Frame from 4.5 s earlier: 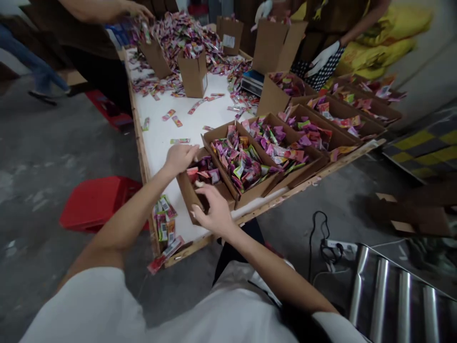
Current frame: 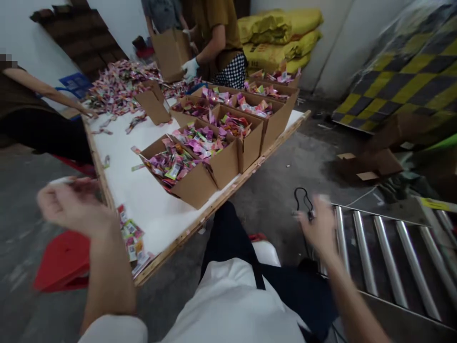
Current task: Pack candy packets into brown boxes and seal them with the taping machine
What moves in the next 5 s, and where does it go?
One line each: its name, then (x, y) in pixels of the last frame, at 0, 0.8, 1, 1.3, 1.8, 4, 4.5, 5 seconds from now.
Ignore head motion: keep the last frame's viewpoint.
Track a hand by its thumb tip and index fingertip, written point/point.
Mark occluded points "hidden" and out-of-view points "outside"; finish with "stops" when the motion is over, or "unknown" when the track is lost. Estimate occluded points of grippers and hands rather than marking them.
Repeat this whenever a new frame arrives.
brown cardboard candy box: (180, 170) (186, 172) (184, 169) (180, 172) (166, 185) hidden hidden hidden
brown cardboard candy box: (208, 151) (208, 151) (208, 151) (208, 151) (208, 151) (208, 151) (208, 151) (177, 166)
left hand: (78, 182)/(80, 183) (173, 151)/(173, 161) (173, 151)/(174, 152) (188, 159)/(183, 149) (178, 172)/(177, 161) (335, 234)/(332, 231) (161, 143)/(165, 151) (144, 174)/(152, 172)

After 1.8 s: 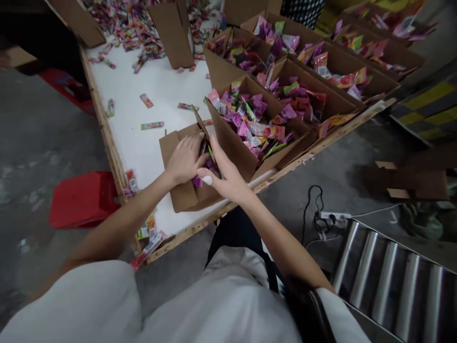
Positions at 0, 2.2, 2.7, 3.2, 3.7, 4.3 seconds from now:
brown cardboard candy box: (255, 126) (255, 126) (255, 126) (211, 145) (213, 147) (209, 147)
left hand: (206, 151)/(205, 134) (389, 279)/(380, 269) (189, 102)/(191, 114) (164, 147)/(173, 143) (186, 141)/(184, 148) (214, 142)/(205, 155)

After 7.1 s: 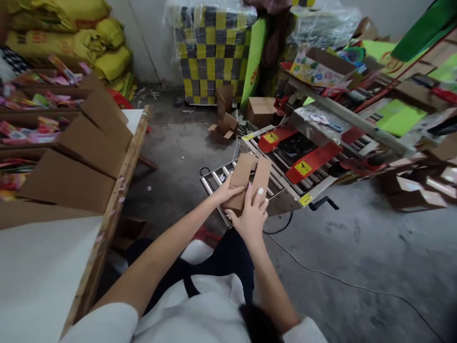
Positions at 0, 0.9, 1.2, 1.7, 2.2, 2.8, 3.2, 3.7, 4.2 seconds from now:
brown cardboard candy box: (46, 186) (46, 186) (46, 186) outside outside outside outside outside outside
left hand: (248, 189)/(242, 173) (77, 260)/(87, 251) (10, 258)/(8, 262) outside outside outside outside outside unknown
right hand: (231, 205)/(252, 183) (233, 156)/(249, 134) (30, 225)/(34, 196) outside/(12, 242) outside outside outside outside outside

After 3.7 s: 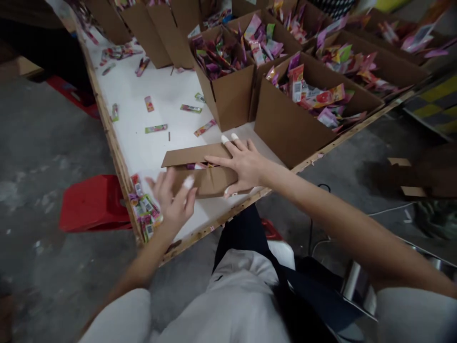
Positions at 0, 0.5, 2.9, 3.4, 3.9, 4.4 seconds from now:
brown cardboard candy box: (204, 171) (205, 146) hidden hidden hidden hidden
brown cardboard candy box: (313, 110) (313, 110) (313, 110) (279, 118) (208, 177) (209, 175)
right hand: (219, 195)/(207, 155) (208, 156)/(213, 118) (403, 208)/(403, 191) (318, 139)/(321, 145) (250, 195)/(241, 160) (225, 169)/(236, 160)

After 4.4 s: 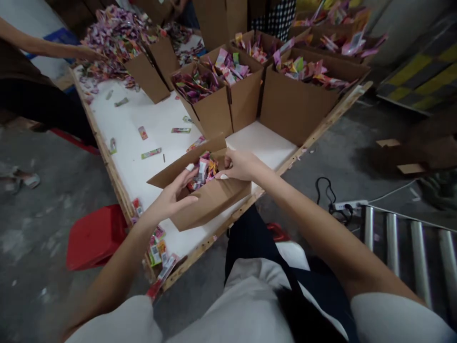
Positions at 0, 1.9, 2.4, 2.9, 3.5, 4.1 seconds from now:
brown cardboard candy box: (204, 186) (224, 164) (401, 185) outside outside outside
left hand: (195, 199)/(190, 165) (205, 172)/(214, 162) (353, 201)/(363, 171) outside outside outside
right hand: (216, 178)/(226, 169) (243, 176)/(243, 145) (375, 258)/outside (438, 266)/outside outside (454, 294)/outside

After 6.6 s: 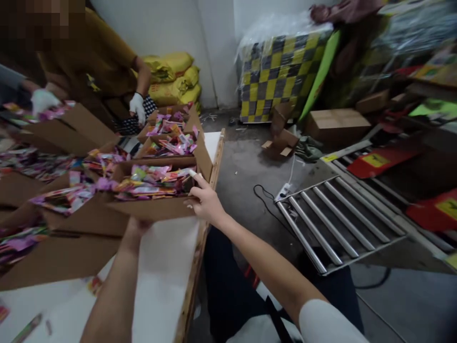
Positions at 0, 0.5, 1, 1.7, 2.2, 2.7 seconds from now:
brown cardboard candy box: (154, 191) (261, 181) (385, 220) (354, 211) (393, 227) (384, 227)
right hand: (186, 200)/(188, 203) (290, 211)/(295, 207) (439, 249)/(449, 220) (365, 212)/(367, 204) (381, 214)/(386, 199) (367, 217)/(375, 199)

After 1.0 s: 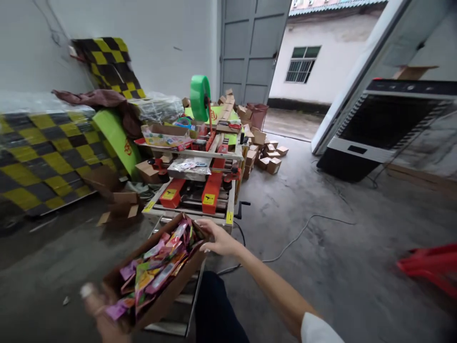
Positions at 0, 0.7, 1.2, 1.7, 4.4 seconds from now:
brown cardboard candy box: (157, 272) (156, 267) (170, 267) (173, 265) hidden
left hand: (139, 290)/(105, 271) (160, 258)/(167, 254) (165, 266)/(151, 248) (165, 244)/(171, 235) (199, 248)/(203, 242)
right hand: (196, 253)/(193, 228) (173, 253)/(173, 242) (173, 251)/(174, 233) (172, 258)/(171, 237) (200, 226)/(195, 227)

